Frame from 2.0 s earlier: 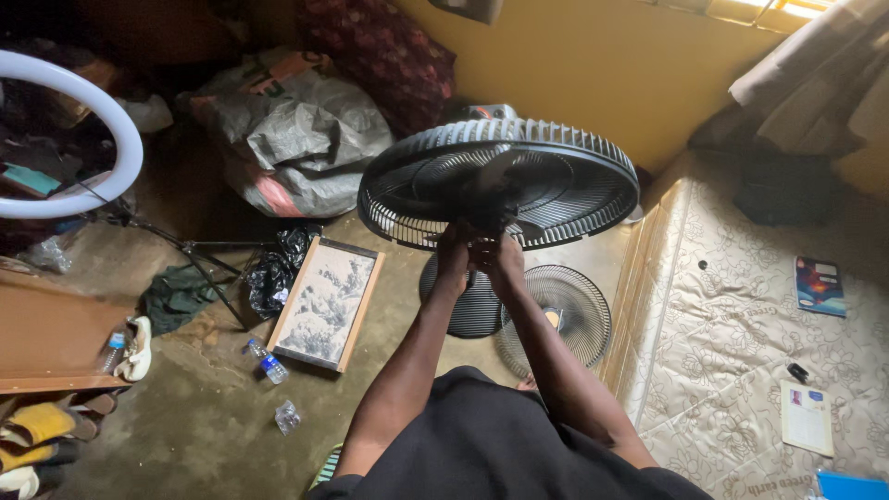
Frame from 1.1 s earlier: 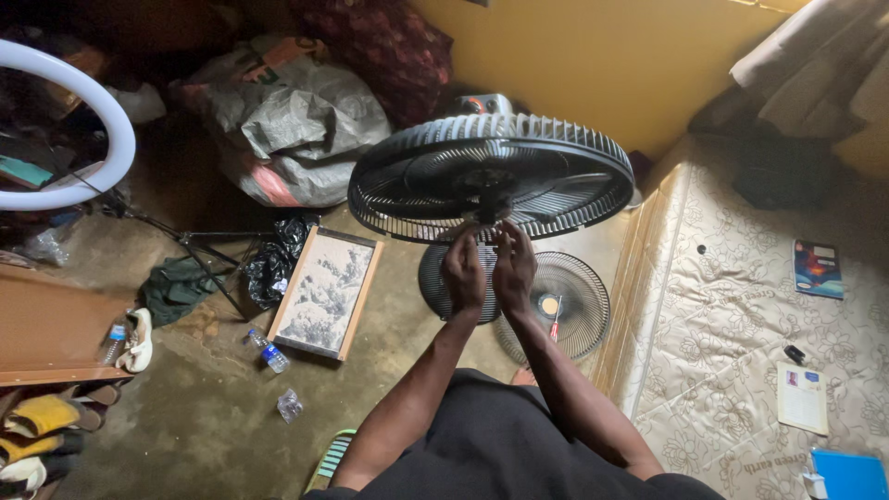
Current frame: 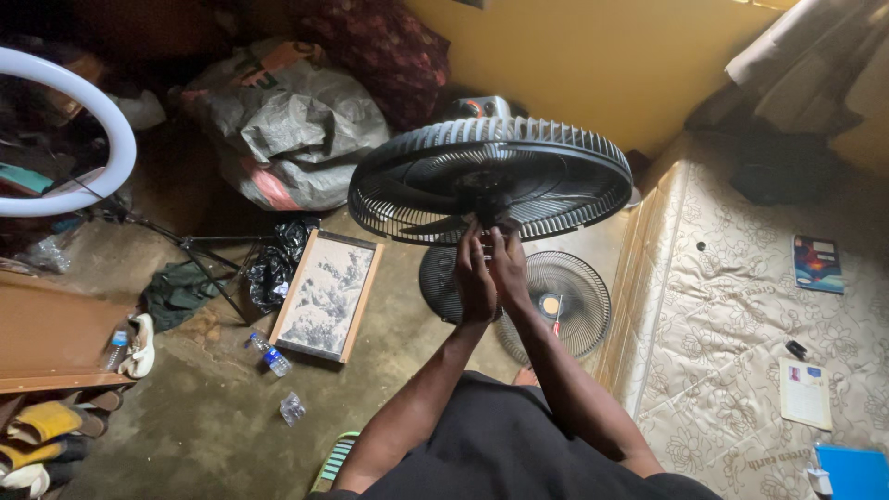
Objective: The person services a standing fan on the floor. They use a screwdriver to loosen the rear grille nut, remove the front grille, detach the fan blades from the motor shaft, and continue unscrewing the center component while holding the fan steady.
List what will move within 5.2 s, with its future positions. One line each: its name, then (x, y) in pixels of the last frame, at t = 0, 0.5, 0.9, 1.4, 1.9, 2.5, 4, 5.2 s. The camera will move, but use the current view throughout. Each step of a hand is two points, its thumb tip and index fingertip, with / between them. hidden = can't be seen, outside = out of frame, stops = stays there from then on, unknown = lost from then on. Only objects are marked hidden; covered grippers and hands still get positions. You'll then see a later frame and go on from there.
small round black blade cap: (488, 237) (487, 233) (487, 231) (488, 230) (488, 231) (487, 235) (533, 311) (549, 336)
left hand: (474, 241)/(473, 222) (472, 239)/(465, 224) (468, 241)/(467, 225) (469, 241)/(465, 226) (468, 242)/(467, 230) (470, 244)/(466, 228) (525, 305)/(527, 303) (556, 334)/(555, 336)
right hand: (496, 228)/(495, 220) (488, 227)/(499, 223) (487, 226)/(502, 222) (487, 225)/(501, 217) (486, 226)/(499, 219) (496, 221)/(495, 220) (543, 309)/(541, 297) (554, 330)/(556, 329)

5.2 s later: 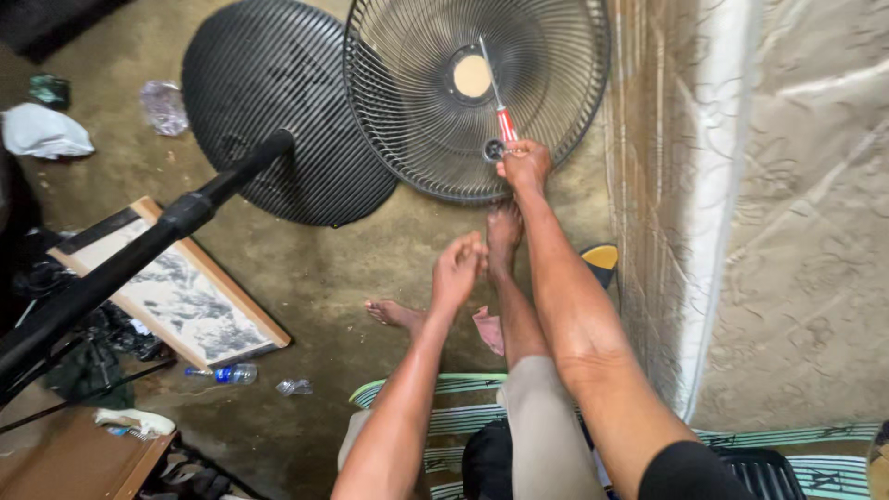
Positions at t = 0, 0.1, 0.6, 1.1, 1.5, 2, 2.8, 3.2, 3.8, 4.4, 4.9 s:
small round black blade cap: (493, 150) (489, 140) (478, 105) stops
left hand: (493, 213)/(495, 198) (487, 156)/(479, 145) (511, 153)/(485, 140) (444, 344)/(465, 322) outside/(250, 482) outside outside outside outside outside outside
right hand: (495, 135)/(498, 130) (492, 125)/(494, 118) (480, 163)/(480, 151) (416, 376)/(405, 338) outside unknown

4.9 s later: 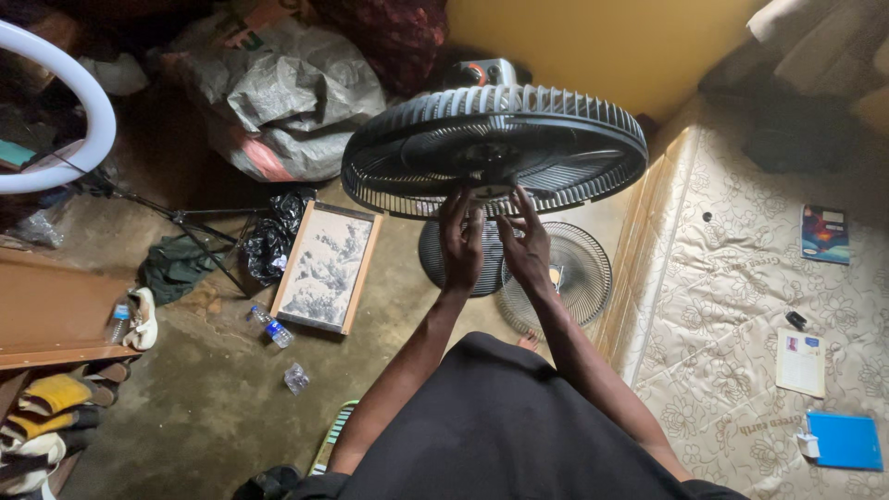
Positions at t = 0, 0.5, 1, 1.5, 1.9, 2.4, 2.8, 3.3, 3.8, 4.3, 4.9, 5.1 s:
dark plastic fan blade propeller: (492, 186) (495, 187) (485, 186) (489, 187) (488, 188) (491, 183) (488, 166) (490, 169) (493, 181) (488, 191) (486, 199) (488, 199)
left hand: (477, 212)/(469, 187) (478, 217)/(469, 192) (463, 232)/(458, 215) (468, 222)/(457, 200) (469, 216)/(457, 195) (472, 208)/(462, 184) (470, 195)/(458, 174) (488, 192)/(463, 165) (483, 195)/(469, 179) (468, 192)/(462, 182) (460, 199)/(459, 194) (459, 198)/(460, 194)
right hand: (497, 219)/(520, 181) (512, 211)/(525, 161) (483, 269)/(493, 259) (491, 220)/(516, 177) (493, 220)/(517, 180) (497, 206)/(521, 169) (491, 194)/(521, 156) (502, 189)/(521, 147) (510, 198)/(517, 174) (500, 205)/(508, 185) (494, 216)/(504, 187) (488, 216)/(498, 184)

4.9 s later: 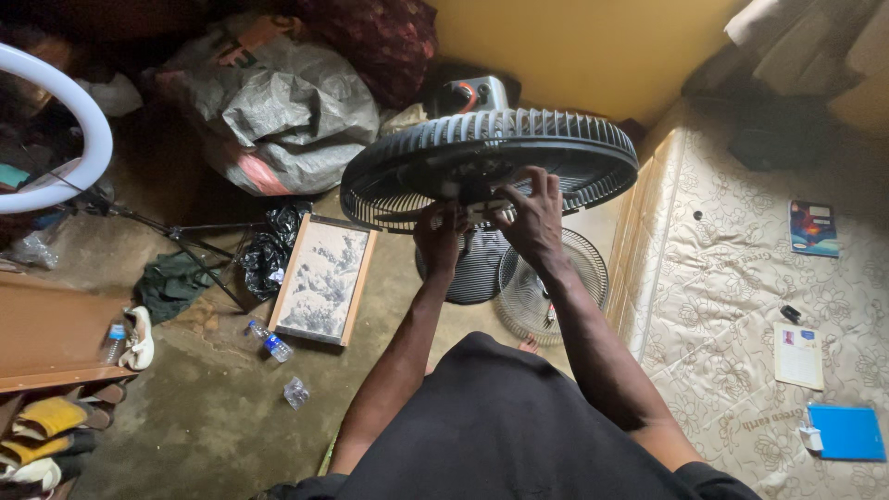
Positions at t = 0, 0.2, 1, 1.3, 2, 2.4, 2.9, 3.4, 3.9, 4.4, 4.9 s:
left hand: (455, 203)/(454, 198) (454, 203)/(455, 198) (456, 206)/(452, 201) (452, 205)/(451, 192) (445, 215)/(448, 205) (449, 212)/(450, 202) (458, 212)/(451, 192) (458, 200)/(431, 195) (480, 206)/(452, 175) (497, 214)/(472, 155) (488, 217)/(474, 164)
right hand: (489, 219)/(497, 190) (483, 219)/(492, 187) (481, 225)/(488, 193) (480, 214)/(482, 187) (475, 223)/(477, 206) (479, 228)/(482, 202) (477, 214)/(481, 183) (480, 199)/(485, 171) (482, 213)/(494, 167) (483, 203)/(497, 170) (476, 206)/(490, 177)

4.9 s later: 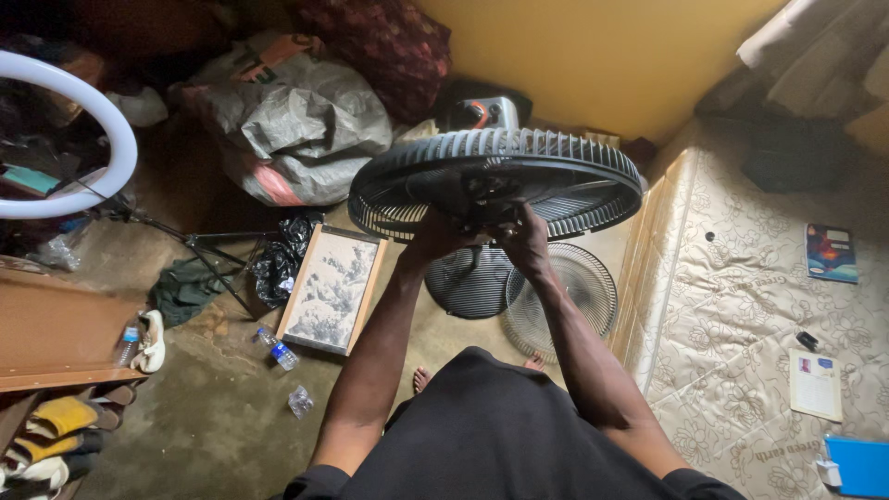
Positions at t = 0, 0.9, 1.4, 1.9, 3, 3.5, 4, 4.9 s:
dark plastic fan blade propeller: (492, 217) (492, 228) (492, 225) (497, 214) (492, 226) (498, 216) (491, 210) (497, 236)
left hand: (495, 235)/(482, 183) (487, 246)/(485, 210) (492, 247)/(488, 217) (503, 228)/(483, 183) (496, 251)/(486, 196) (500, 228)/(463, 179) (496, 229)/(456, 193) (496, 245)/(463, 190)
right hand: (483, 223)/(498, 195) (479, 242)/(496, 204) (487, 243)/(499, 196) (498, 224)/(506, 190) (490, 242)/(506, 200) (487, 226)/(513, 187) (482, 227)/(509, 182) (487, 246)/(499, 218)

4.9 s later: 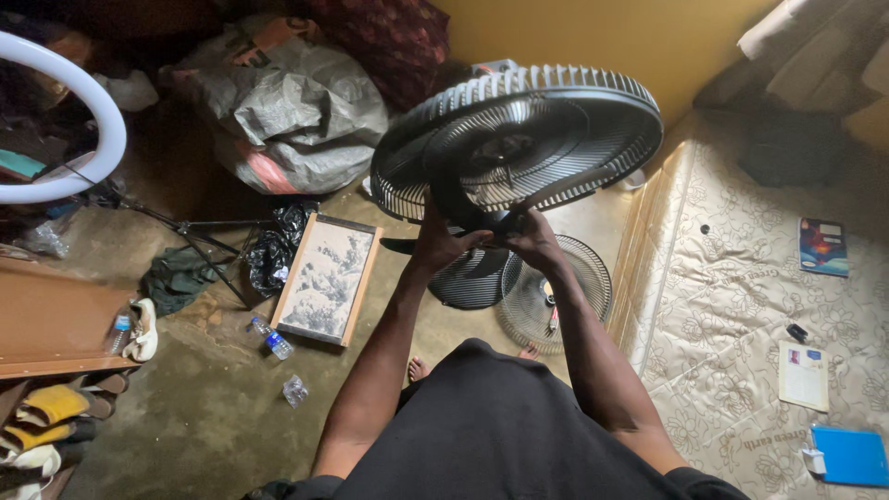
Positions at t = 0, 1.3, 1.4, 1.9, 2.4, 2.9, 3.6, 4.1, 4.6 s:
dark plastic fan blade propeller: (495, 225) (560, 317) (567, 331) (565, 322) (569, 280) (559, 279) stops
red-handled screwdriver: (553, 317) (553, 317) (553, 317) (553, 317) (553, 317) (562, 317) (549, 351) (534, 293) (522, 250)
left hand: (493, 235)/(461, 178) (527, 347)/(525, 338) (536, 358)/(529, 350) (538, 350)/(536, 336) (534, 302)/(544, 291) (531, 300)/(544, 284) (507, 355)/(506, 324) (484, 275)/(479, 256) (480, 219)/(476, 214)
right hand: (484, 235)/(496, 207) (574, 299)/(571, 293) (582, 326)/(579, 319) (566, 366)/(571, 362) (584, 304)/(569, 307) (552, 316)/(560, 318) (534, 346)/(540, 342) (524, 308)/(530, 303) (521, 269)/(518, 271)

